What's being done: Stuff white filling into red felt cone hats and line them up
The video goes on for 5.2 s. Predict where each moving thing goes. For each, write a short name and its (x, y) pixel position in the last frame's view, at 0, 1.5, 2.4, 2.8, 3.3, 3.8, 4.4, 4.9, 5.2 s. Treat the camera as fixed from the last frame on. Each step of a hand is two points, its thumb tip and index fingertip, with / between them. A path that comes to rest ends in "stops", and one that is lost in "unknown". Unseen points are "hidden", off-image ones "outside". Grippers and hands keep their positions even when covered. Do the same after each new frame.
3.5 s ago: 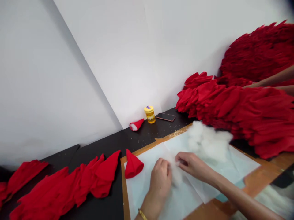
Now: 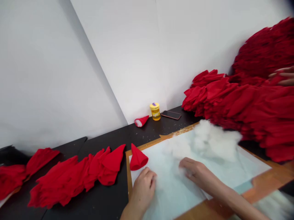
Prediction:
small tuft of white filling: (174, 164) (173, 165) (175, 174) (173, 170) (167, 173) (166, 181) (166, 178) (167, 179) (170, 175)
left hand: (154, 180)/(160, 179) (163, 162)/(169, 158) (169, 163)/(172, 154) (175, 167)/(170, 152) (153, 171)/(153, 156) (160, 185)/(163, 181) (161, 185)/(161, 164) (170, 200)/(168, 164) (164, 174)/(165, 177)
right hand: (188, 177)/(177, 173) (185, 155)/(181, 154) (186, 166)/(179, 164) (190, 163)/(190, 164) (189, 168)/(183, 153) (163, 165)/(159, 155) (172, 176)/(163, 166) (176, 177)/(168, 170) (183, 166)/(178, 167)

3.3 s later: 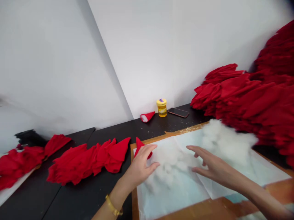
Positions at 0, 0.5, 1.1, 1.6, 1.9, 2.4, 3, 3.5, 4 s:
small tuft of white filling: (170, 167) (168, 175) (169, 172) (170, 174) (172, 170) (161, 171) (164, 175) (163, 172) (168, 170)
left hand: (157, 164)/(157, 150) (163, 178)/(166, 175) (163, 178)/(164, 159) (171, 193)/(171, 160) (166, 169)/(168, 171) (146, 174)/(148, 165) (162, 185)/(164, 173) (157, 175)/(159, 171) (160, 177)/(166, 162)
right hand: (193, 166)/(187, 150) (166, 160)/(163, 150) (175, 171)/(167, 161) (178, 172)/(171, 165) (187, 163)/(181, 163) (179, 158)/(172, 145) (164, 176)/(157, 160) (168, 177)/(157, 159) (170, 181)/(164, 151)

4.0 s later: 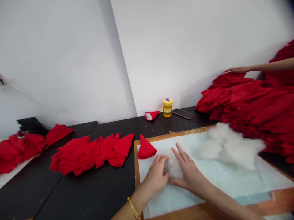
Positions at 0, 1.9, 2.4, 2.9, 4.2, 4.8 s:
red felt cone hat: (146, 149) (165, 147) (160, 149) (161, 151) (161, 152) (156, 154)
small tuft of white filling: (173, 168) (181, 166) (177, 164) (172, 163) hidden (168, 165)
left hand: (165, 174)/(171, 160) (161, 146)/(152, 135) (173, 148)/(164, 144) (169, 148)/(166, 145) (172, 152)/(170, 149) (164, 152)/(162, 150)
right hand: (174, 179)/(170, 149) (170, 152)/(164, 149) unknown

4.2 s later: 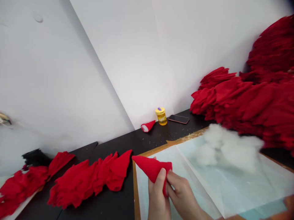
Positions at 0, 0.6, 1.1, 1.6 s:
red felt cone hat: (153, 169) (148, 171) (149, 174) (149, 177)
small tuft of white filling: hidden (161, 182) (163, 191) (160, 194)
left hand: (162, 168)/(162, 163) (154, 169)/(154, 166) (156, 178)/(155, 171) (159, 198)/(156, 190)
right hand: (166, 178)/(163, 188) (168, 194)/(156, 187) unknown

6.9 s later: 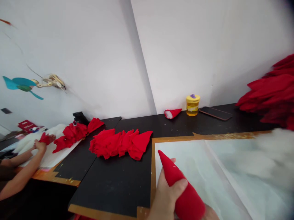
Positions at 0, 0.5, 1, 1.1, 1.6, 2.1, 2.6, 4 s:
red felt cone hat: (182, 189) (175, 194) (179, 191) (172, 183) (159, 170) (169, 174) (169, 178) (164, 170)
small tuft of white filling: hidden hidden hidden hidden (169, 182) (184, 184) hidden hidden
left hand: (169, 170)/(164, 157) (168, 170)/(169, 173) (174, 171)/(175, 172) (166, 163)/(165, 160) (149, 150)/(153, 153) (167, 163)/(166, 159) (159, 163)/(162, 160) (155, 159)/(166, 163)

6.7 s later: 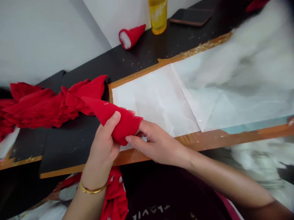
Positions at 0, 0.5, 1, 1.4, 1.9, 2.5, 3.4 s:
red felt cone hat: (118, 120) (115, 124) (105, 133) (105, 126) (107, 146) (111, 145) (112, 113)
left hand: (118, 111)/(123, 111) (117, 114)/(121, 114) (107, 123)/(112, 119) (106, 116)/(110, 116) (53, 120)/(84, 126) (55, 119)/(96, 124) (99, 115)/(106, 99)
right hand: (127, 138)/(122, 138) (127, 139)/(123, 142) (120, 145)/(117, 149) (114, 132)/(111, 133) (116, 145)/(115, 133) (116, 161)/(107, 139) (113, 134)/(110, 126)

